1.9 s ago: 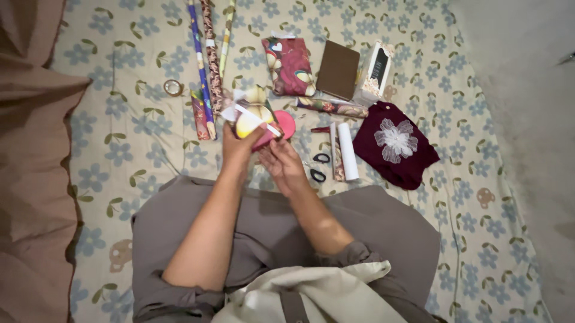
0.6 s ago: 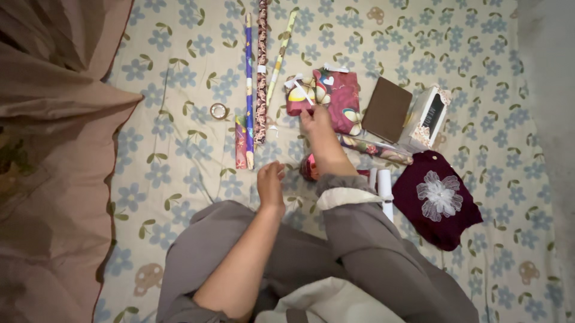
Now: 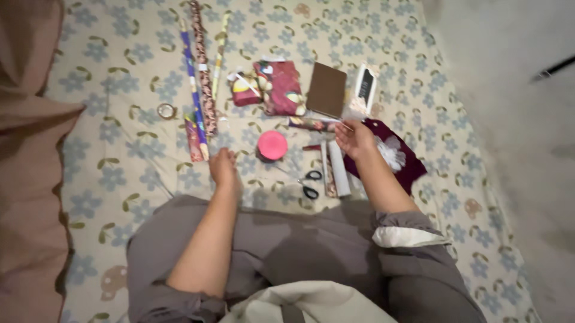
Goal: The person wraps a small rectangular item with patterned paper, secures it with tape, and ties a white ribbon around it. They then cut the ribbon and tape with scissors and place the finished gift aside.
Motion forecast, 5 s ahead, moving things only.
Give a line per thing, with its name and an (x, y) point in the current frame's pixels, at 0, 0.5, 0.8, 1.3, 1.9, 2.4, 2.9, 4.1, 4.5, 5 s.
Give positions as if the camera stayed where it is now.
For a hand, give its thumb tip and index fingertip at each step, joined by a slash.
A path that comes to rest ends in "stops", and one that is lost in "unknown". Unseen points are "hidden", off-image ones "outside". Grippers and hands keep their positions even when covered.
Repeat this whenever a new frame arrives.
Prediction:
yellow wrapping paper roll: (220, 56) (222, 60) (216, 60) (230, 66) (190, 80) (206, 79) stops
curled white-backed paper piece: (335, 169) (335, 169) (335, 169) (335, 169) (335, 169) (334, 163) (360, 144) (367, 180) stops
floral wrapping paper sheet: (314, 125) (314, 125) (314, 125) (314, 125) (314, 125) (314, 125) (314, 125) (314, 125) (324, 134) (318, 148)
left hand: (225, 149)/(229, 152) (220, 153)/(210, 137) (204, 146)/(200, 143) (228, 133)/(233, 128) (211, 142)/(207, 142) (234, 151)/(236, 148) (232, 150)/(231, 148) (223, 145)/(244, 150) (218, 142)/(238, 143) (212, 148)/(226, 146)
right hand: (349, 122)/(343, 123) (339, 144)/(334, 145) (343, 143)/(337, 143) (343, 143)/(336, 144) (336, 149)/(333, 149) (324, 167)/(343, 142) (351, 151)/(354, 140) (324, 148)/(325, 135) (329, 149)/(330, 137) (330, 154)/(328, 147)

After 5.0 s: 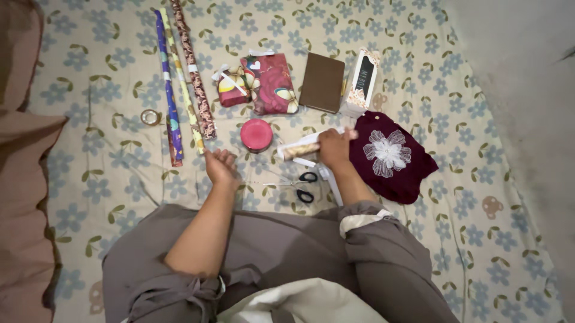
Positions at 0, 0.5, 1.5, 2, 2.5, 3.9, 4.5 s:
floral wrapping paper sheet: (312, 144) (293, 182) (288, 158) (290, 159) (298, 156) (298, 206) (293, 191)
left hand: (205, 151)/(220, 148) (280, 166)/(281, 161) (244, 147)/(245, 140) (254, 154)/(257, 147) (257, 158)/(259, 150) (275, 164)/(277, 162) (259, 153)/(260, 150)
right hand: (323, 150)/(321, 143) (296, 176)/(289, 172) (323, 167)/(318, 163) (323, 153)/(315, 151) (325, 158)/(326, 146) (288, 179)/(290, 172) (315, 167)/(316, 168)

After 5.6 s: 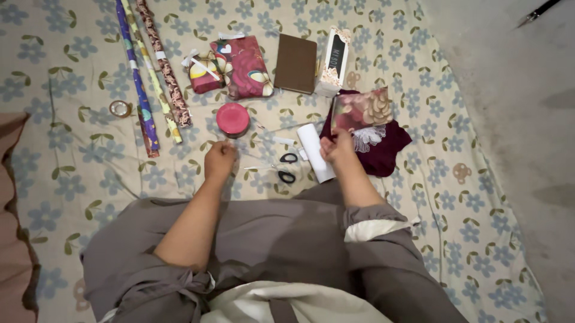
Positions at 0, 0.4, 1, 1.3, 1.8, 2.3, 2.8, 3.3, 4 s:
curled white-backed paper piece: (314, 153) (312, 139) (331, 149) stops
small white paper scrap: (303, 154) (303, 154) (310, 157) (313, 158) (300, 145) (288, 148) (274, 137) (286, 125) (304, 125)
round jar with pink lid: (233, 120) (233, 120) (233, 120) (233, 120) (233, 120) (233, 120) (233, 120) (233, 120) (240, 111)
left hand: (233, 147)/(229, 146) (249, 178)/(246, 165) (233, 161)/(234, 157) (239, 180)/(242, 177) (244, 151)/(245, 147) (245, 166)/(250, 162) (265, 148)/(267, 142) (257, 136)/(251, 124) (227, 131)/(235, 125)
right hand: (334, 130)/(331, 137) (314, 156)/(324, 135) (305, 158)/(297, 154) (320, 156)/(317, 148) (305, 144)/(304, 139) (295, 147)/(293, 144) (282, 141)/(280, 134) (289, 128)/(289, 128) (256, 116)/(259, 118)

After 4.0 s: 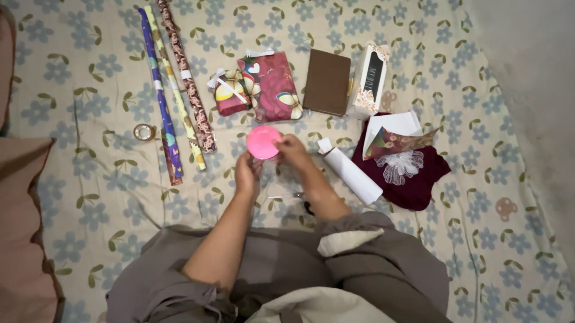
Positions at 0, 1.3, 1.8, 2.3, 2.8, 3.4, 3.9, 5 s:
round jar with pink lid: (264, 144) (311, 134) stops
brown notebook: (327, 83) (335, 60) (265, 155) (245, 163) stops
left hand: (246, 155)/(254, 149) (239, 154)/(243, 152) (256, 159)/(256, 154) (237, 173)/(227, 155) (223, 176)/(227, 159) (198, 191)/(189, 175) (170, 180)/(155, 170) (165, 149)/(160, 141)
right hand: (275, 141)/(278, 143) (346, 79)/(343, 83) (286, 175)/(286, 176) outside outside outside (329, 268)/(326, 261) (299, 213)/(298, 199)

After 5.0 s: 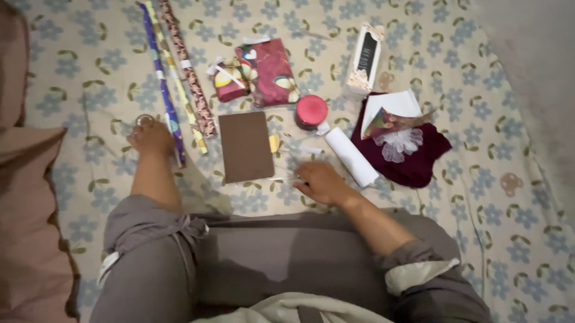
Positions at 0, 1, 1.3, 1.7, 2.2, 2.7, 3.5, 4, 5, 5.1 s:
small yellowish tape roll: (145, 121) (249, 102) (278, 124) (294, 148) (297, 159) (292, 158) (298, 165) (302, 173) stops
left hand: (162, 133)/(157, 126) (244, 104)/(242, 95) (273, 129)/(269, 119) (291, 159)/(286, 148) (292, 168)/(291, 159) (292, 177)/(296, 172) (291, 169)/(293, 158) (302, 182)/(305, 171) (298, 178)/(300, 166) (298, 179)/(302, 171)
right hand: (297, 186)/(295, 172) (334, 312)/(326, 305) (338, 288)/(333, 284) (313, 157)/(310, 139) (306, 162)/(302, 150) (312, 149)/(302, 151) (312, 170)/(302, 166) (307, 175)/(307, 174) stops

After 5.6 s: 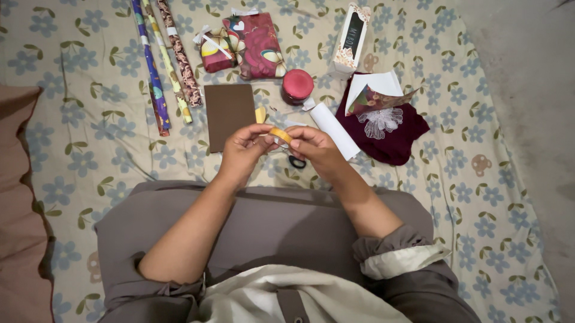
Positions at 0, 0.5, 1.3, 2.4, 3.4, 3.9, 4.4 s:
right hand: (295, 142)/(285, 139) (300, 128)/(292, 127) (290, 143)/(282, 144) (291, 141)/(285, 141) (292, 138)/(284, 143) (294, 141)/(284, 140) (293, 145)/(286, 144)

